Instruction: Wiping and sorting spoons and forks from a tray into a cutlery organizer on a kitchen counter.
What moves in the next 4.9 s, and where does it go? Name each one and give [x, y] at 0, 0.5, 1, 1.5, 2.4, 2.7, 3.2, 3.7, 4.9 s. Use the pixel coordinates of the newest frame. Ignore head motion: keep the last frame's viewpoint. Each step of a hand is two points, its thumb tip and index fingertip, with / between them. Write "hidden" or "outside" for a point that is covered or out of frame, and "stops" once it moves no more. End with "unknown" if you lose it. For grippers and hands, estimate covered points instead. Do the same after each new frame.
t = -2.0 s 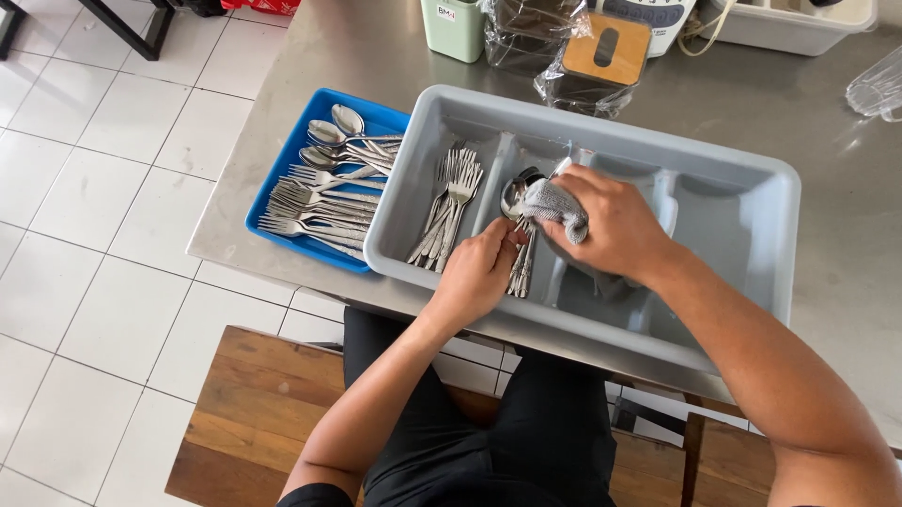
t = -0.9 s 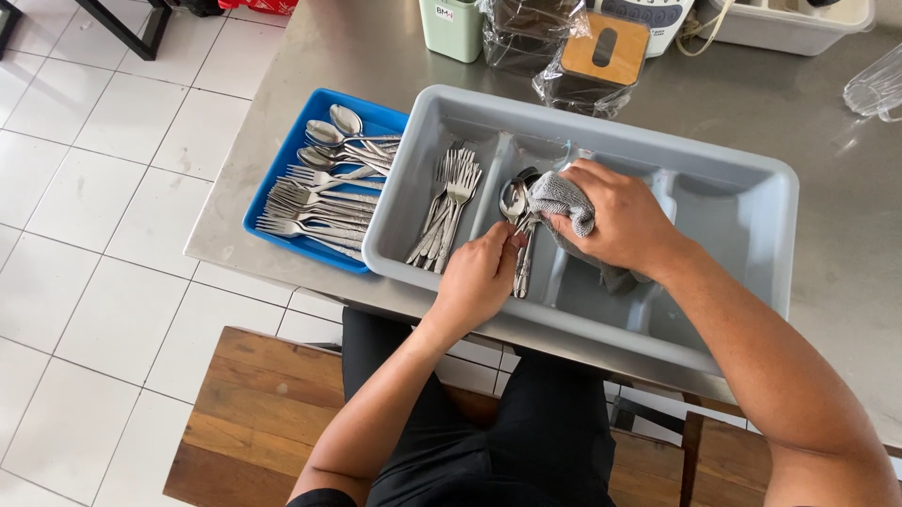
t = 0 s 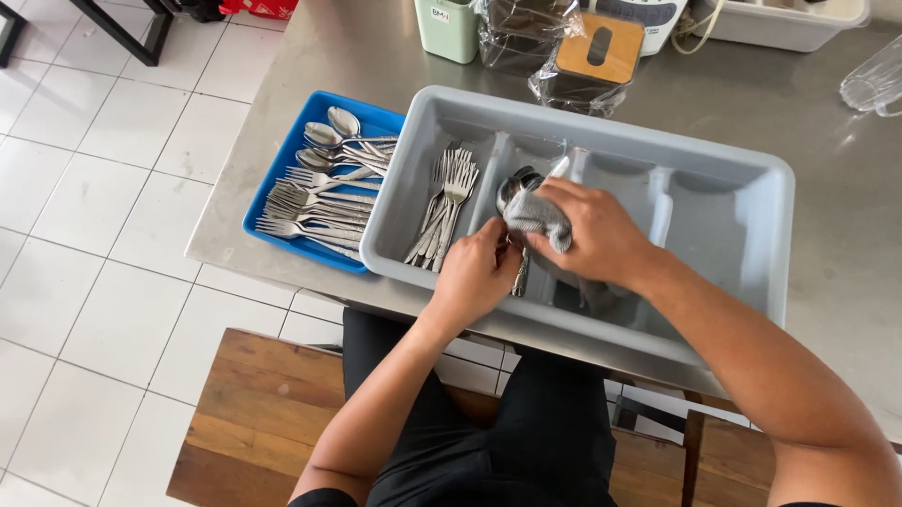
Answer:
gray cloth: [541, 218] [539, 217] [541, 222] [565, 187] [625, 150] [668, 134] [552, 217] [568, 182] [569, 183]
steel fork: [524, 214] [521, 213] [523, 216] [526, 215] [532, 203] [520, 189] [523, 197] [528, 202] [530, 207]
left hand: [514, 250]/[507, 247] [514, 252]/[507, 247] [518, 256]/[510, 249] [522, 255]/[520, 246] [516, 248]/[522, 246] [501, 221]/[521, 217] [514, 232]/[522, 228] [515, 229]/[521, 237] [514, 232]/[522, 243]
right hand: [527, 240]/[534, 202] [530, 240]/[531, 204] [530, 241]/[532, 205] [552, 202]/[562, 172] [602, 139]/[630, 117] [661, 101]/[682, 94] [534, 219]/[539, 189] [553, 198]/[563, 170] [552, 202]/[564, 170]

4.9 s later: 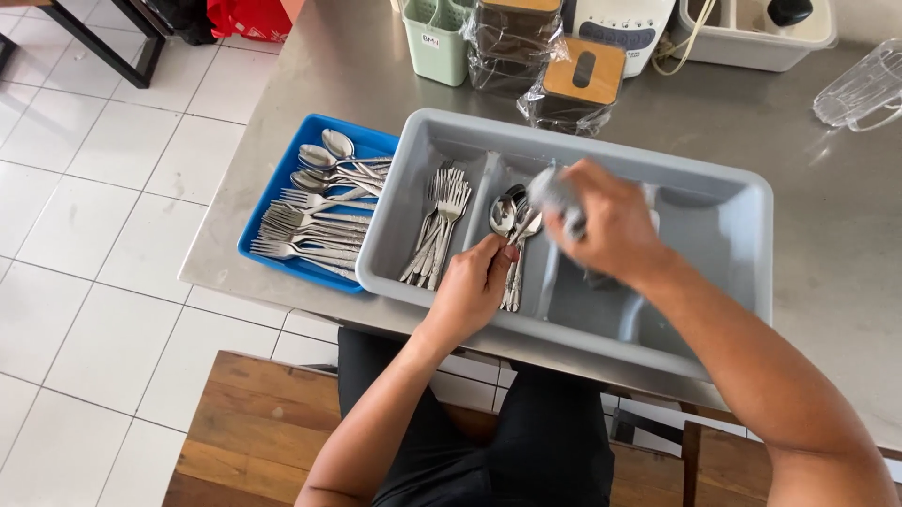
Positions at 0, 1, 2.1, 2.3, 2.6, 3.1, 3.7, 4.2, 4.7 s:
gray cloth: [558, 201] [550, 202] [532, 232] [578, 181] [562, 189] [573, 179] [540, 222] [576, 181] [547, 213]
right hand: [543, 219]/[553, 189] [539, 221]/[548, 194] [528, 251]/[527, 220] [558, 198]/[570, 171] [552, 208]/[564, 179] [553, 199]/[568, 172] [532, 238]/[536, 204] [565, 197]/[576, 163] [541, 234]/[545, 203]

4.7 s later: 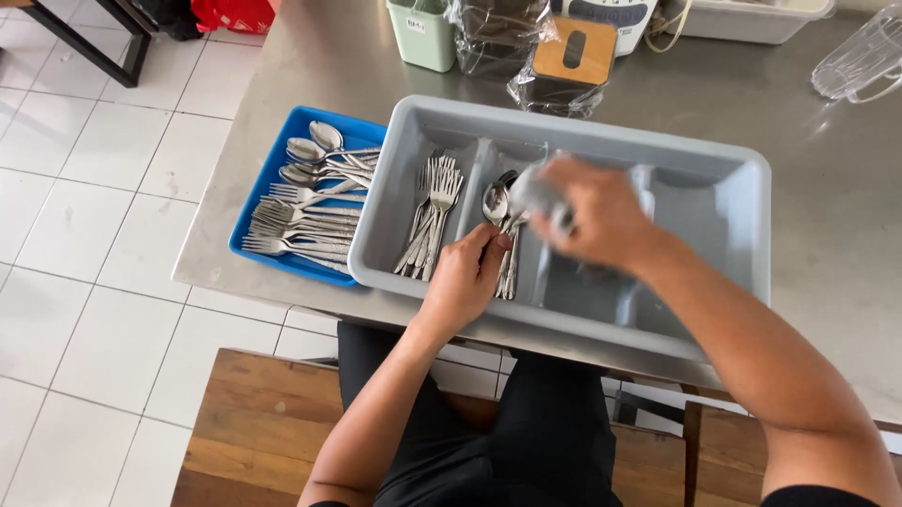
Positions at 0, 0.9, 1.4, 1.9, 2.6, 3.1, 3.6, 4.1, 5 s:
gray cloth: [541, 199] [548, 185] [569, 163] [537, 205] [550, 182] [527, 213] [568, 165] [531, 212] [582, 175]
right hand: [536, 220]/[538, 189] [535, 203]/[537, 171] [553, 178]/[564, 148] [529, 226]/[534, 192] [542, 203]/[550, 172] [523, 235]/[523, 197] [555, 179]/[564, 153] [523, 232]/[525, 197] [538, 167]/[560, 151]

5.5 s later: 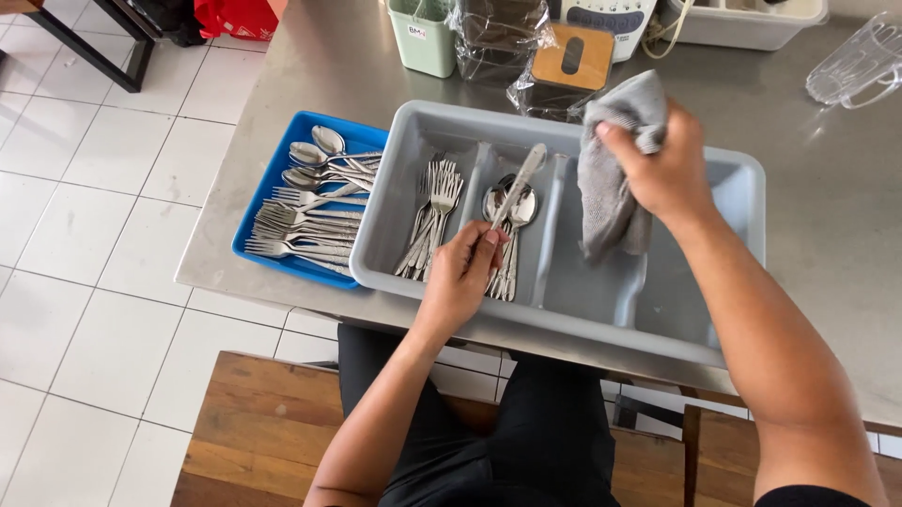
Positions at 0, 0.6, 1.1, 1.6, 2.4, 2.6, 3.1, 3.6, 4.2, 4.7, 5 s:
gray cloth: [617, 155] [591, 179] [587, 184] [593, 170] [520, 216] [535, 203] [539, 194] [543, 207] [553, 183] [539, 195] [519, 233]
steel fork: [507, 206] [476, 232] [478, 259] [487, 212] [494, 225] [500, 223] [503, 225] [507, 224] [509, 226] [505, 225] [501, 236]
left hand: [492, 236]/[508, 245] [490, 236]/[503, 229] [461, 250]/[510, 221] [478, 230]/[490, 225] [486, 238]/[507, 240] [489, 239]/[508, 243] [492, 243]/[508, 244] [496, 244]/[514, 249] [494, 248]/[515, 251] [494, 248]/[511, 249] [493, 245]/[503, 256]
right hand: [591, 129]/[613, 117] [555, 159]/[578, 160] [557, 163]/[575, 163] [565, 141]/[584, 134] [510, 225]/[507, 203] [523, 217]/[527, 189] [523, 212]/[529, 188] [528, 219]/[530, 194] [537, 199]/[545, 171] [527, 215]/[533, 188] [509, 242]/[508, 214]

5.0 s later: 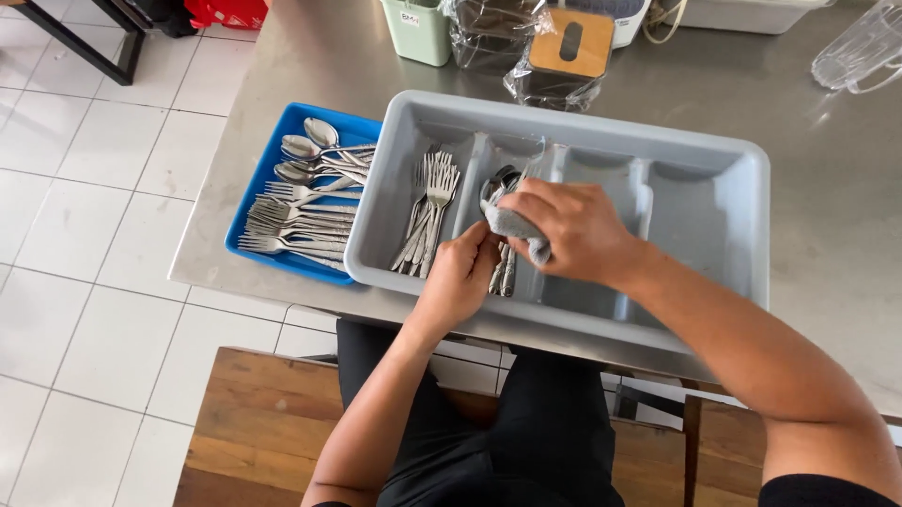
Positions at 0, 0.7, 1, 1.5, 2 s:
gray cloth: [517, 227] [529, 205] [542, 182] [535, 203] [556, 168]
right hand: [508, 236]/[506, 207] [518, 220]/[519, 190] [531, 198]/[533, 170] [523, 223]/[526, 189] [544, 181]/[542, 154]

